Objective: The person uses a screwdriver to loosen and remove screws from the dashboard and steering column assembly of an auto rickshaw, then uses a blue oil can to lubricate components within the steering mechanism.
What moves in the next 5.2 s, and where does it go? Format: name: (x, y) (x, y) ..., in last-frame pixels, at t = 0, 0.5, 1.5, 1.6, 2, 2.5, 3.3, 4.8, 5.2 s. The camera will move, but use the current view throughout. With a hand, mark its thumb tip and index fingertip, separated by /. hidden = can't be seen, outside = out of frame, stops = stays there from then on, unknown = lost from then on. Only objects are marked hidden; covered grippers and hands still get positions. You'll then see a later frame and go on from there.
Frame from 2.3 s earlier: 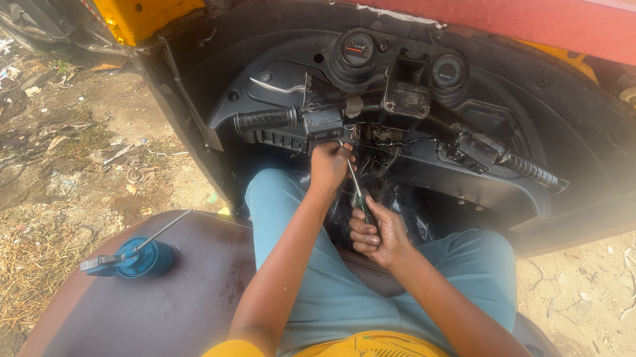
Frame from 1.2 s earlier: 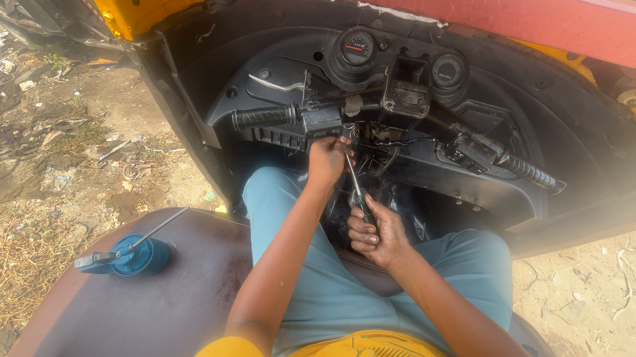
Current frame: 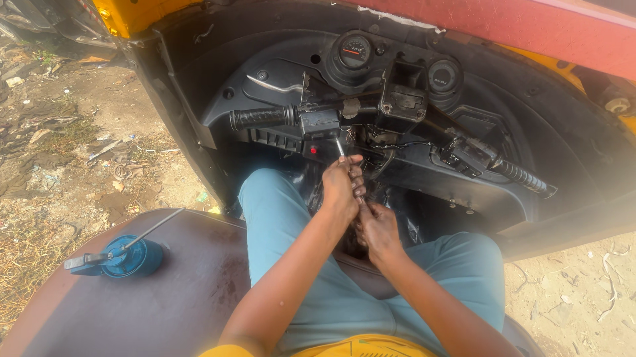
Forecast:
green-handled screwdriver: (356, 188) (351, 186) (344, 196) (344, 193) (362, 188) (370, 192) stops
left hand: (344, 156)/(360, 157) (337, 156)/(354, 149) (343, 153)/(348, 149) (341, 149)/(350, 148) (344, 144)/(356, 141) (341, 143)/(351, 138) (337, 140)/(351, 137) (341, 139)/(361, 144) (340, 139)/(353, 149)
right hand: (359, 200)/(357, 215) (358, 203)/(359, 207) (351, 199)/(344, 219) (356, 196)/(348, 219) (374, 192)/(367, 219) (379, 192)/(377, 214) (375, 207)/(387, 200) (364, 205)/(376, 204) (371, 200)/(378, 211)

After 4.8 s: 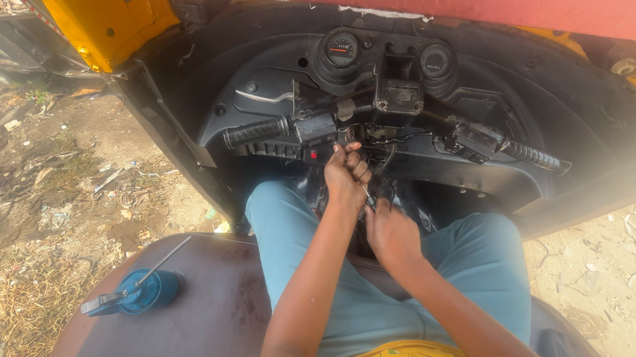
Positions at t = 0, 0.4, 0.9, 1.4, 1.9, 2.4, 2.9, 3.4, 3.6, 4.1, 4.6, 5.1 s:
green-handled screwdriver: (367, 194) (368, 193) (355, 202) (331, 211) (327, 209) (329, 210) (331, 207) (331, 206) (331, 208) (332, 206) (330, 199) (336, 202)
left hand: (335, 146)/(355, 148) (333, 146)/(348, 154) (335, 147)/(352, 155) (316, 156)/(329, 161) (313, 152)/(328, 161) (313, 153)/(329, 165) (313, 153)/(330, 160) (307, 153)/(332, 155) (308, 152)/(333, 154) (307, 152)/(332, 153) (312, 162)/(327, 168) (317, 167)/(326, 172)
right hand: (367, 211)/(379, 208) (373, 204)/(382, 214) (360, 209)/(358, 231) (335, 217)/(333, 239) (335, 213)/(332, 235) (337, 214)/(336, 236) (337, 215)/(337, 232) (337, 217)/(340, 232) (335, 218)/(337, 233) (335, 219)/(338, 232) (338, 209)/(337, 223) (346, 212)/(342, 227)

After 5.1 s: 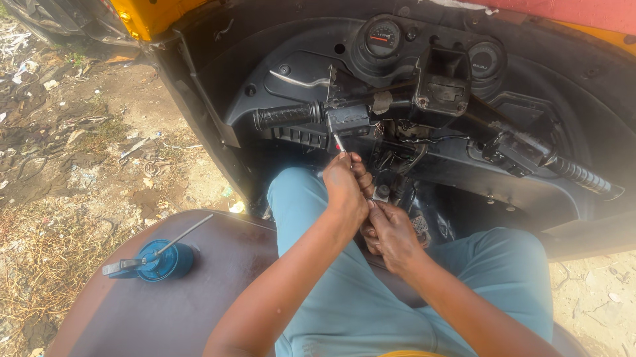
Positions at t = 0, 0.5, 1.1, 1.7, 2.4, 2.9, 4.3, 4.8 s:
green-handled screwdriver: (362, 193) (334, 199) (370, 214) (285, 216) (295, 254) (302, 283) stops
blue oil can with long spout: (164, 262) (164, 262) (164, 262) (164, 262) (164, 262) (164, 262) (178, 245) (173, 244)
left hand: (344, 155)/(353, 161) (338, 149)/(347, 166) (355, 177)/(372, 183) (298, 177)/(302, 192) (252, 244)/(251, 247) (237, 228)/(224, 223) (175, 222)/(160, 234) (162, 216)/(146, 216)
right hand: (369, 205)/(363, 219) (336, 204)/(328, 224) (374, 238)/(365, 247) (504, 212)/(429, 195) (573, 222)/(473, 191) (549, 227)/(482, 209) (496, 229)/(471, 226) (461, 215)/(438, 216)

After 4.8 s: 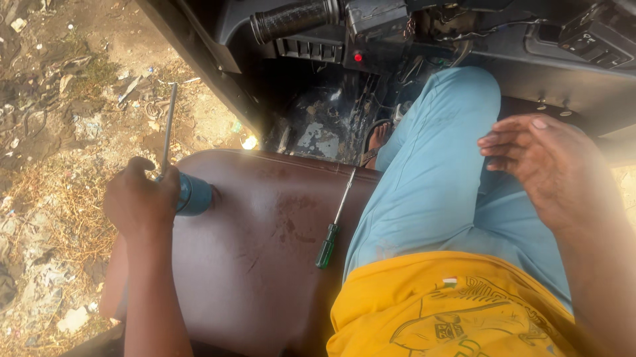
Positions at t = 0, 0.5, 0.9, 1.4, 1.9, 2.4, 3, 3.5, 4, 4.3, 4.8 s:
green-handled screwdriver: (336, 219) (336, 219) (336, 219) (328, 221) (179, 234) (195, 247) (208, 247) (197, 249) (152, 253) (151, 257) (158, 254)
blue oil can with long spout: (186, 195) (404, 142) outside outside outside (615, 131) (606, 144) (542, 136) (487, 144) (488, 145) (495, 144)
left hand: (166, 166)/(149, 168) (441, 92)/(408, 38) (329, 141)/(328, 118) (312, 253)/(308, 248) (169, 257)/(166, 258) (188, 249)/(162, 245) (206, 240)/(206, 238) (200, 252)/(201, 250) (156, 254)/(159, 255) (156, 258)/(149, 257) (162, 257)/(163, 259)
right hand: (538, 121)/(502, 127) (370, 196)/(412, 80) (587, 119)/outside (630, 154)/outside (602, 168)/outside (592, 164)/outside (579, 167)/(635, 102) (508, 165)/(575, 95) (458, 181)/(501, 103) (461, 179)/(501, 105) (465, 177)/(508, 107)

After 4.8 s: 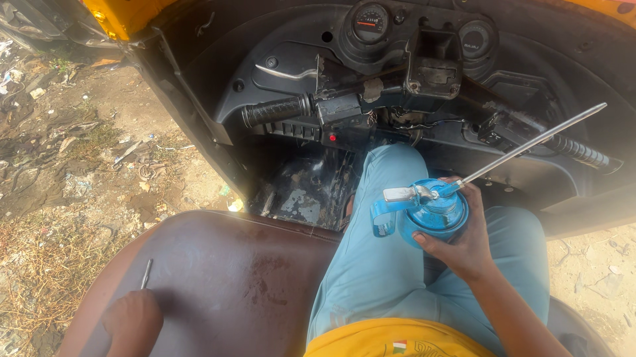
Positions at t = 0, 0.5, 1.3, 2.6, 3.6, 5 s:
green-handled screwdriver: (139, 305) (227, 196) (488, 84) hidden hidden hidden
blue oil can with long spout: (433, 212) (504, 218) outside (346, 221) (364, 189) (236, 188)
key with metal key rings: (373, 119) (373, 119) (373, 119) (373, 119) hidden (338, 179)
left hand: (143, 308)/(144, 311) (229, 200)/(223, 205) (531, 97)/(531, 94) (329, 180)/(318, 211) (340, 174)/(355, 193) (141, 192)/(158, 192)
right hand: (417, 238)/(447, 183) (485, 244)/(540, 189) outside (460, 265)/(454, 224) (364, 115)/(370, 112) (348, 164)/(344, 173)

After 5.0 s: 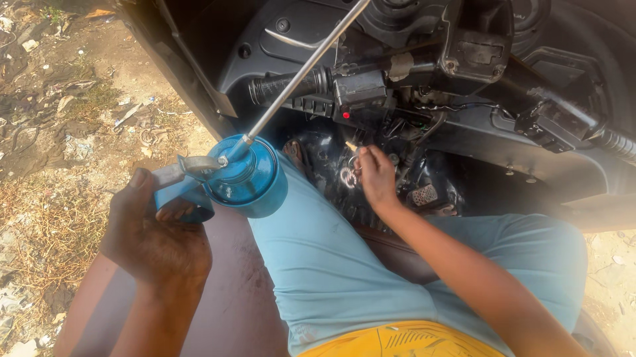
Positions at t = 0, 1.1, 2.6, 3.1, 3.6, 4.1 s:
blue oil can with long spout: (244, 178) (261, 162) (333, 149) stops
key with metal key rings: (351, 167) (526, 210) outside stops
left hand: (136, 180)/(156, 180) (175, 160)/(194, 165) (318, 109)/(313, 142) (317, 108)/(314, 138) (315, 109)/(315, 137) (315, 109)/(319, 133)
right hand: (363, 150)/(358, 160) (552, 209)/(541, 203) outside outside outside outside

